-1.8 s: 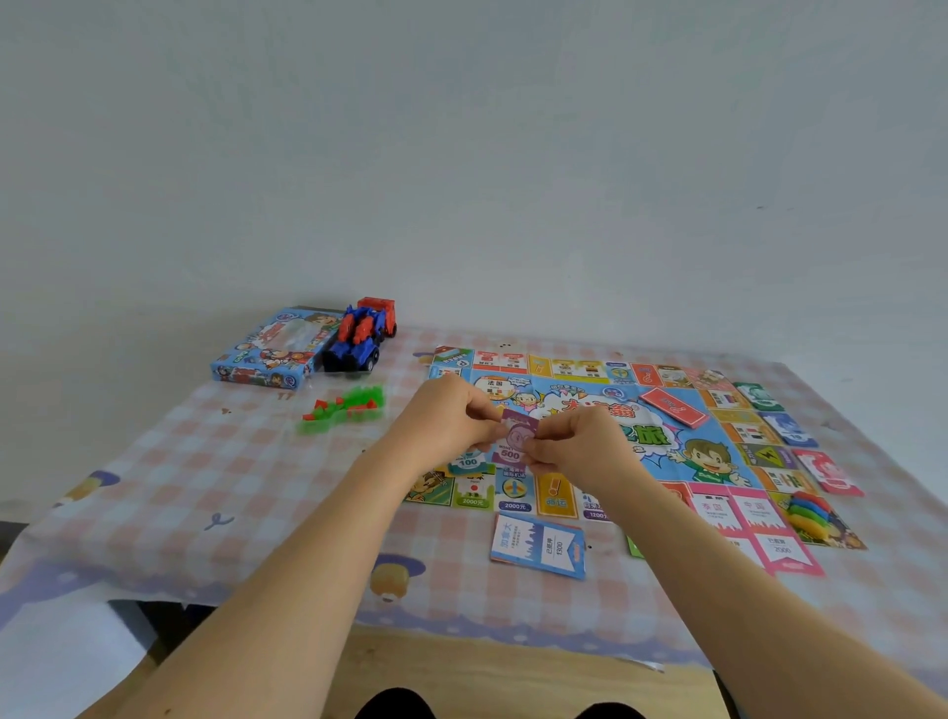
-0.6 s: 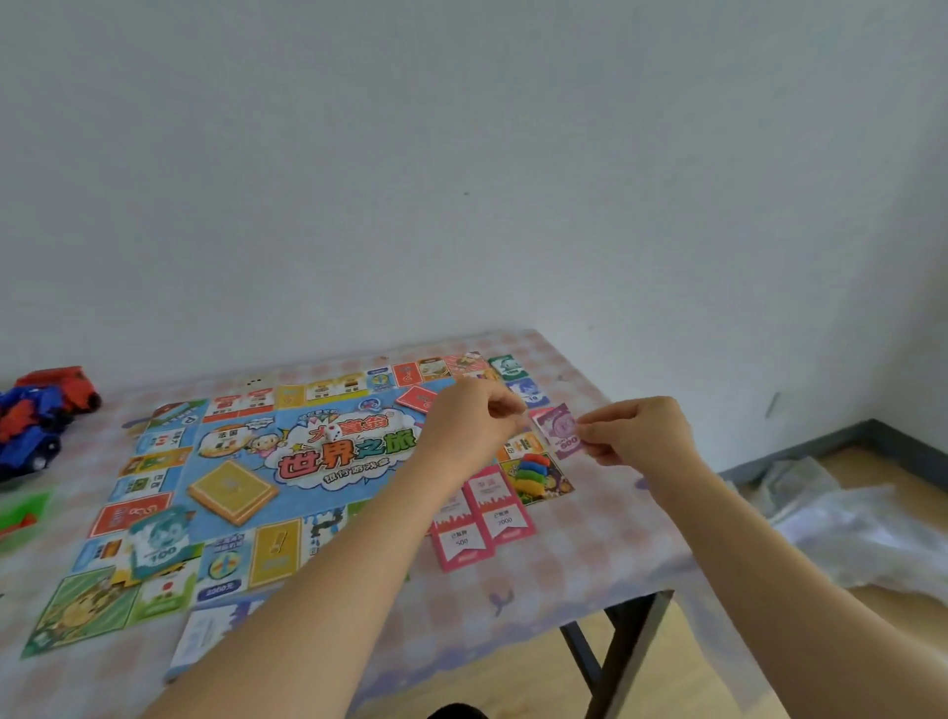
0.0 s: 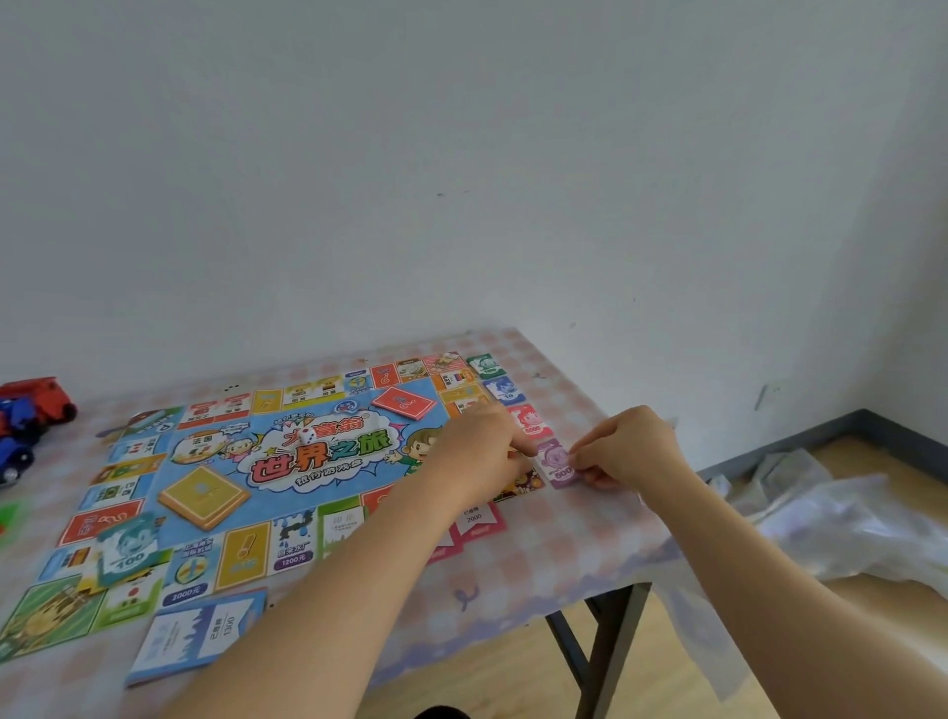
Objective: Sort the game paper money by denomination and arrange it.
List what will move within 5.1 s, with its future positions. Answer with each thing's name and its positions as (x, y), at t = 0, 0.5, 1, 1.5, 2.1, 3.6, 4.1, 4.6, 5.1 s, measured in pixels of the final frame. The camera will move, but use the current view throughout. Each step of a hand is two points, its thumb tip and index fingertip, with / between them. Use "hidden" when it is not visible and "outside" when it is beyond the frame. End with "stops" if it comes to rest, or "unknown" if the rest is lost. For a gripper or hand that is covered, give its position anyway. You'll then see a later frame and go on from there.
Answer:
teal 100 play money: (129, 547) (129, 547) (129, 547) (129, 547) (124, 539) (155, 492) (174, 504) (185, 516) (185, 526)
left hand: (532, 452)/(540, 443) (539, 447)/(545, 435) (389, 431)/(392, 411) (118, 502)/(126, 472) (61, 524)/(77, 492) (122, 496)/(113, 493) (153, 491)/(162, 476) (181, 526)/(192, 489) (175, 525)/(189, 505)
right hand: (577, 466)/(575, 462) (582, 443)/(574, 443) (428, 423)/(418, 425) (191, 501)/(168, 504) (88, 572)/(169, 507) (139, 510)/(169, 498) (181, 517)/(184, 506) (202, 530)/(199, 512) (197, 518)/(195, 513)

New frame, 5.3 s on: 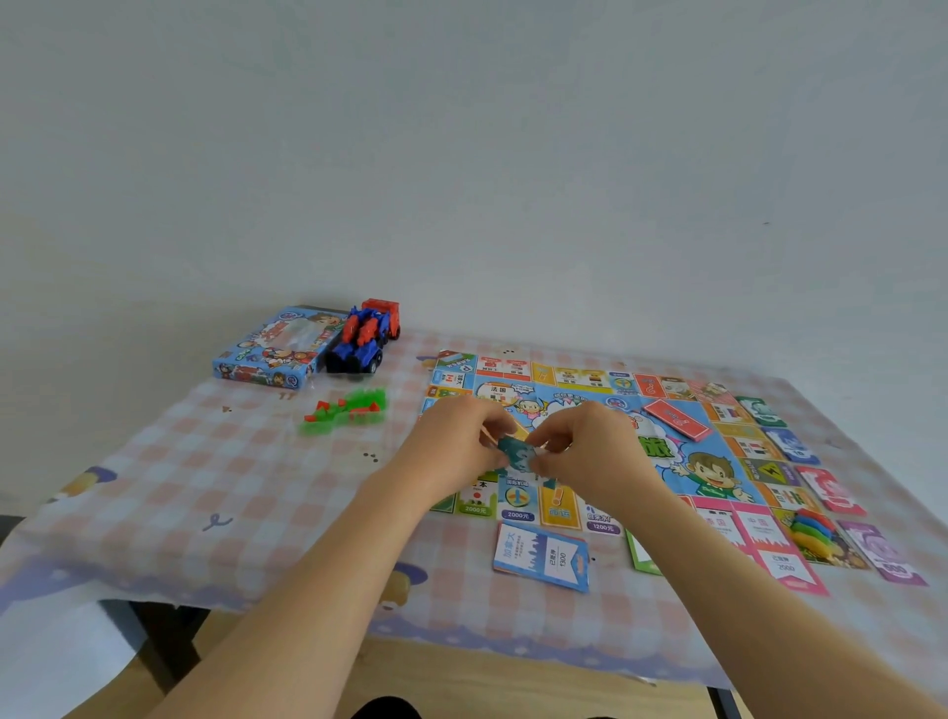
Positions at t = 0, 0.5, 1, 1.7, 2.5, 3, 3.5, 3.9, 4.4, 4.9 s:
teal 100 play money: (517, 452) (520, 460) (559, 424) (726, 408) (806, 410) (799, 413) stops
left hand: (508, 455)/(518, 432) (500, 449)/(512, 426) (535, 408)/(534, 397) (705, 395)/(702, 385) (781, 402)/(792, 389) (776, 411)/(785, 411) (717, 380)/(719, 366) (559, 382)/(557, 363) (431, 390)/(444, 383) (425, 395)/(437, 384)
right hand: (531, 452)/(521, 439) (540, 445)/(524, 452) (571, 418)/(569, 415) (736, 412)/(740, 403) (813, 411)/(816, 406) (816, 416)/(809, 414) (759, 382)/(743, 383) (605, 388)/(588, 390) (434, 460)/(472, 442) (451, 467)/(459, 433)

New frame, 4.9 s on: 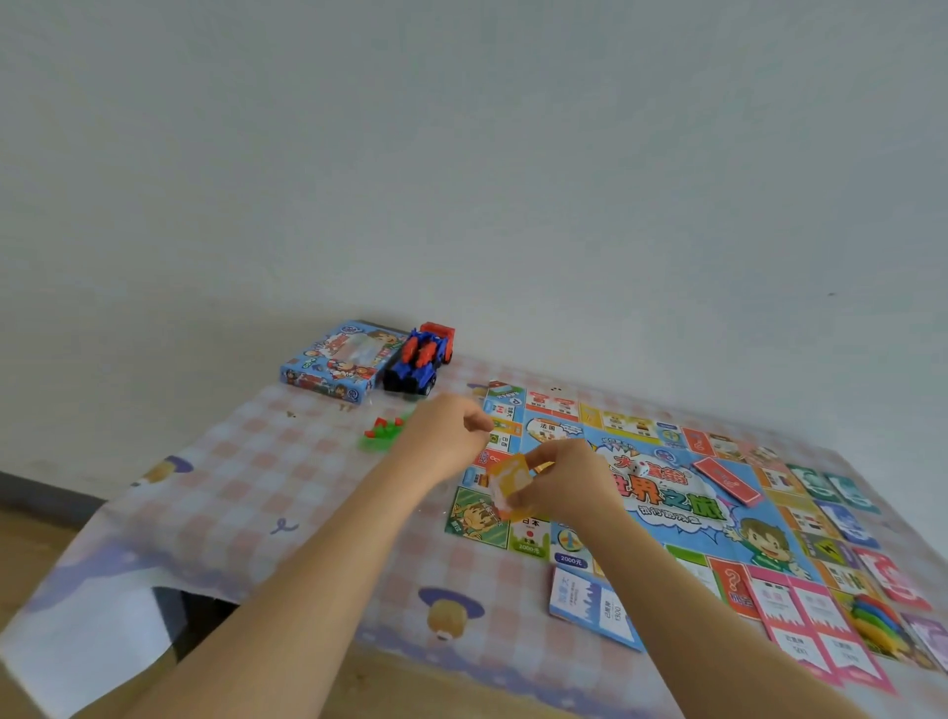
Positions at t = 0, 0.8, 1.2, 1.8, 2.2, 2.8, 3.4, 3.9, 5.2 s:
yellow play money: (511, 483) (556, 465) (555, 496) (555, 506) (558, 505) (716, 485) (925, 525) (901, 531) (899, 537)
left hand: (487, 426)/(497, 416) (508, 456)/(509, 440) (515, 432)/(521, 430) (552, 479)/(546, 481) (561, 479)/(550, 477) (689, 455)/(688, 462) (863, 497)/(864, 485) (872, 520)/(872, 507) (543, 445)/(550, 433)
right hand: (504, 501)/(513, 468) (547, 471)/(553, 467) (554, 498)/(554, 496) (560, 509)/(557, 502) (568, 493)/(564, 495) (736, 484)/(729, 475) (945, 538)/(947, 531) (929, 552)/(913, 536) (561, 486)/(573, 493)

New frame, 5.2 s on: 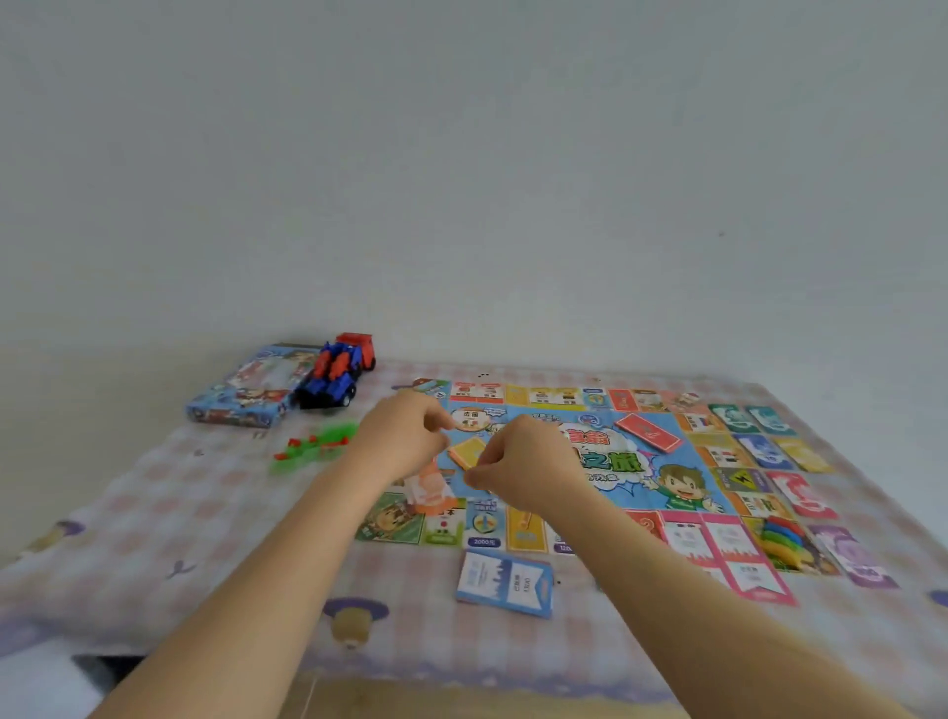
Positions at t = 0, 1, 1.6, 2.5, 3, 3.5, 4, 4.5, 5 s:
orange play money: (430, 489) (441, 442) (488, 448) (447, 488) (456, 484) (472, 458) (550, 434) (659, 448) (719, 453)
reddish-brown play money: hidden (417, 481) (434, 468) (428, 492) stops
left hand: (448, 434)/(457, 421) (413, 419)/(408, 403) (436, 444)/(435, 425) (449, 428)/(448, 442) (450, 445)/(449, 456) (461, 426)/(459, 428) (527, 415)/(529, 413) (632, 434)/(632, 434) (694, 447)/(701, 442)
right hand: (468, 471)/(483, 476) (438, 451)/(447, 453) (482, 442)/(490, 441) (459, 486)/(467, 482) (463, 469)/(462, 471) (487, 445)/(488, 444) (561, 449)/(559, 460) (678, 437)/(680, 439) (798, 435)/(782, 436)

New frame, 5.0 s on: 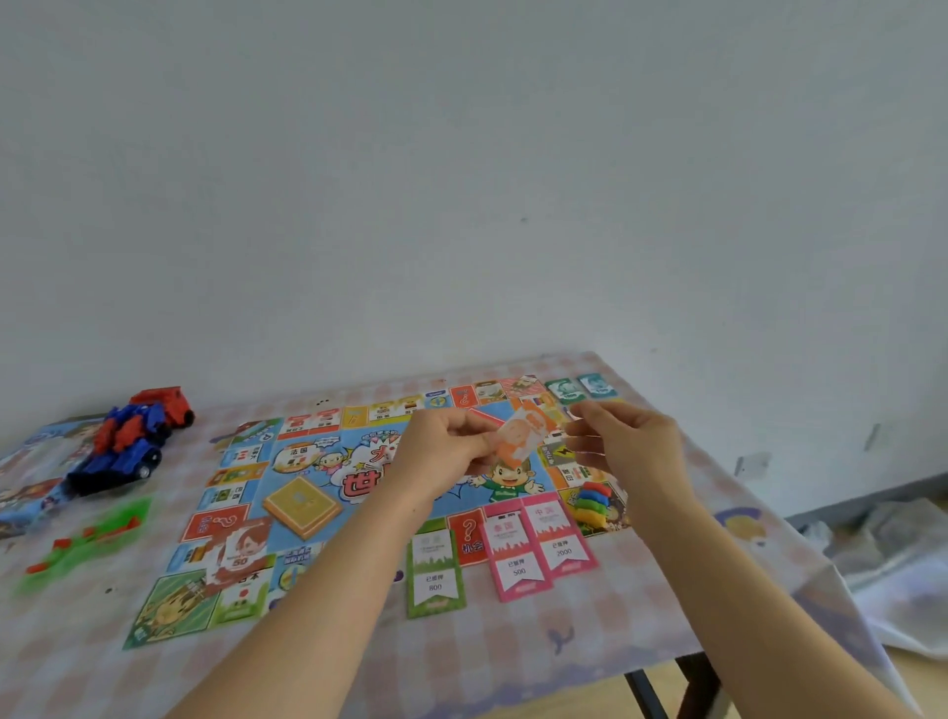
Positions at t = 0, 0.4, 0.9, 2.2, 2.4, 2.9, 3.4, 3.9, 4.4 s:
orange play money: (517, 439) (557, 442) (657, 427) (648, 448) stops
reddish-brown play money: (237, 553) (237, 553) (237, 553) (237, 553) (237, 553) (243, 545) (238, 513) (226, 522) (243, 530)
left hand: (500, 437)/(502, 431) (543, 430)/(542, 429) (588, 410)/(595, 402) (290, 485)/(285, 482) (267, 527)/(225, 529) (254, 559)/(219, 521) (253, 539)/(236, 496) (226, 534)/(239, 500) (237, 520)/(256, 497)
right hand: (585, 404)/(571, 409) (592, 413)/(585, 395) (672, 427)/(667, 421) (358, 498)/(337, 508) (320, 509)/(298, 519) (318, 510)/(299, 518) (268, 522)/(273, 503) (244, 529)/(238, 518) (255, 521)/(245, 525)

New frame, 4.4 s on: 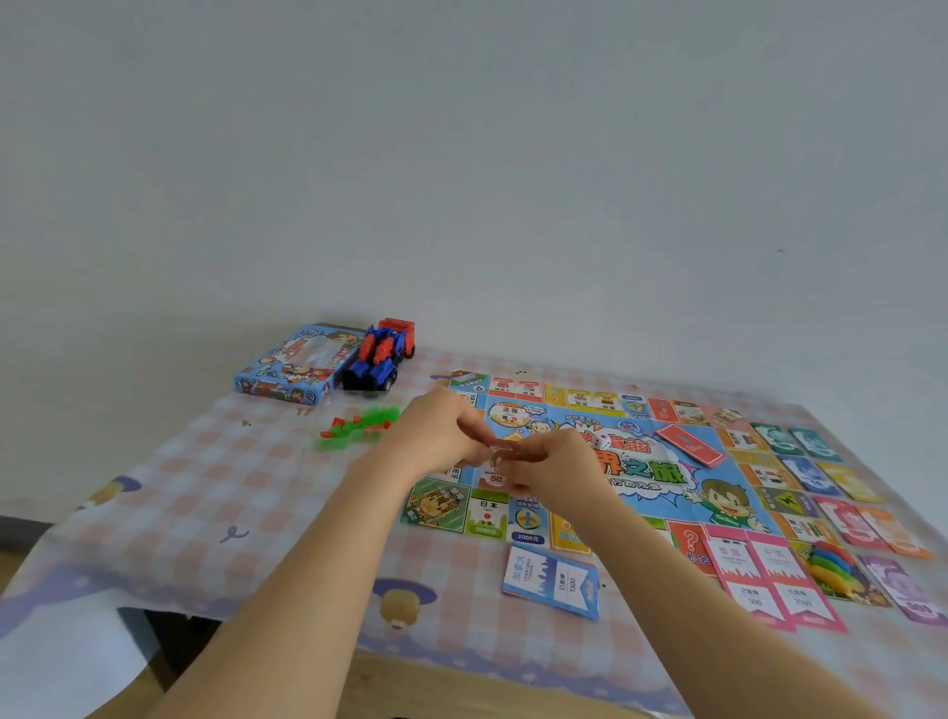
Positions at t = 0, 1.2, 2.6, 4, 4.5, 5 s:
reddish-brown play money: (502, 464) (803, 478) outside stops
stack of blue property cards: (551, 581) (551, 581) (551, 581) (571, 560) (581, 458) (570, 520)
left hand: (487, 453)/(503, 439) (776, 457)/(764, 444) (696, 451)/(699, 449) (573, 531)/(563, 525) (570, 457)/(571, 447) (583, 525)/(583, 515)
right hand: (500, 460)/(491, 459) (827, 483)/(835, 478) (768, 531)/(743, 517) (579, 594)/(591, 563) (605, 459)/(596, 457) (596, 535)/(585, 524)

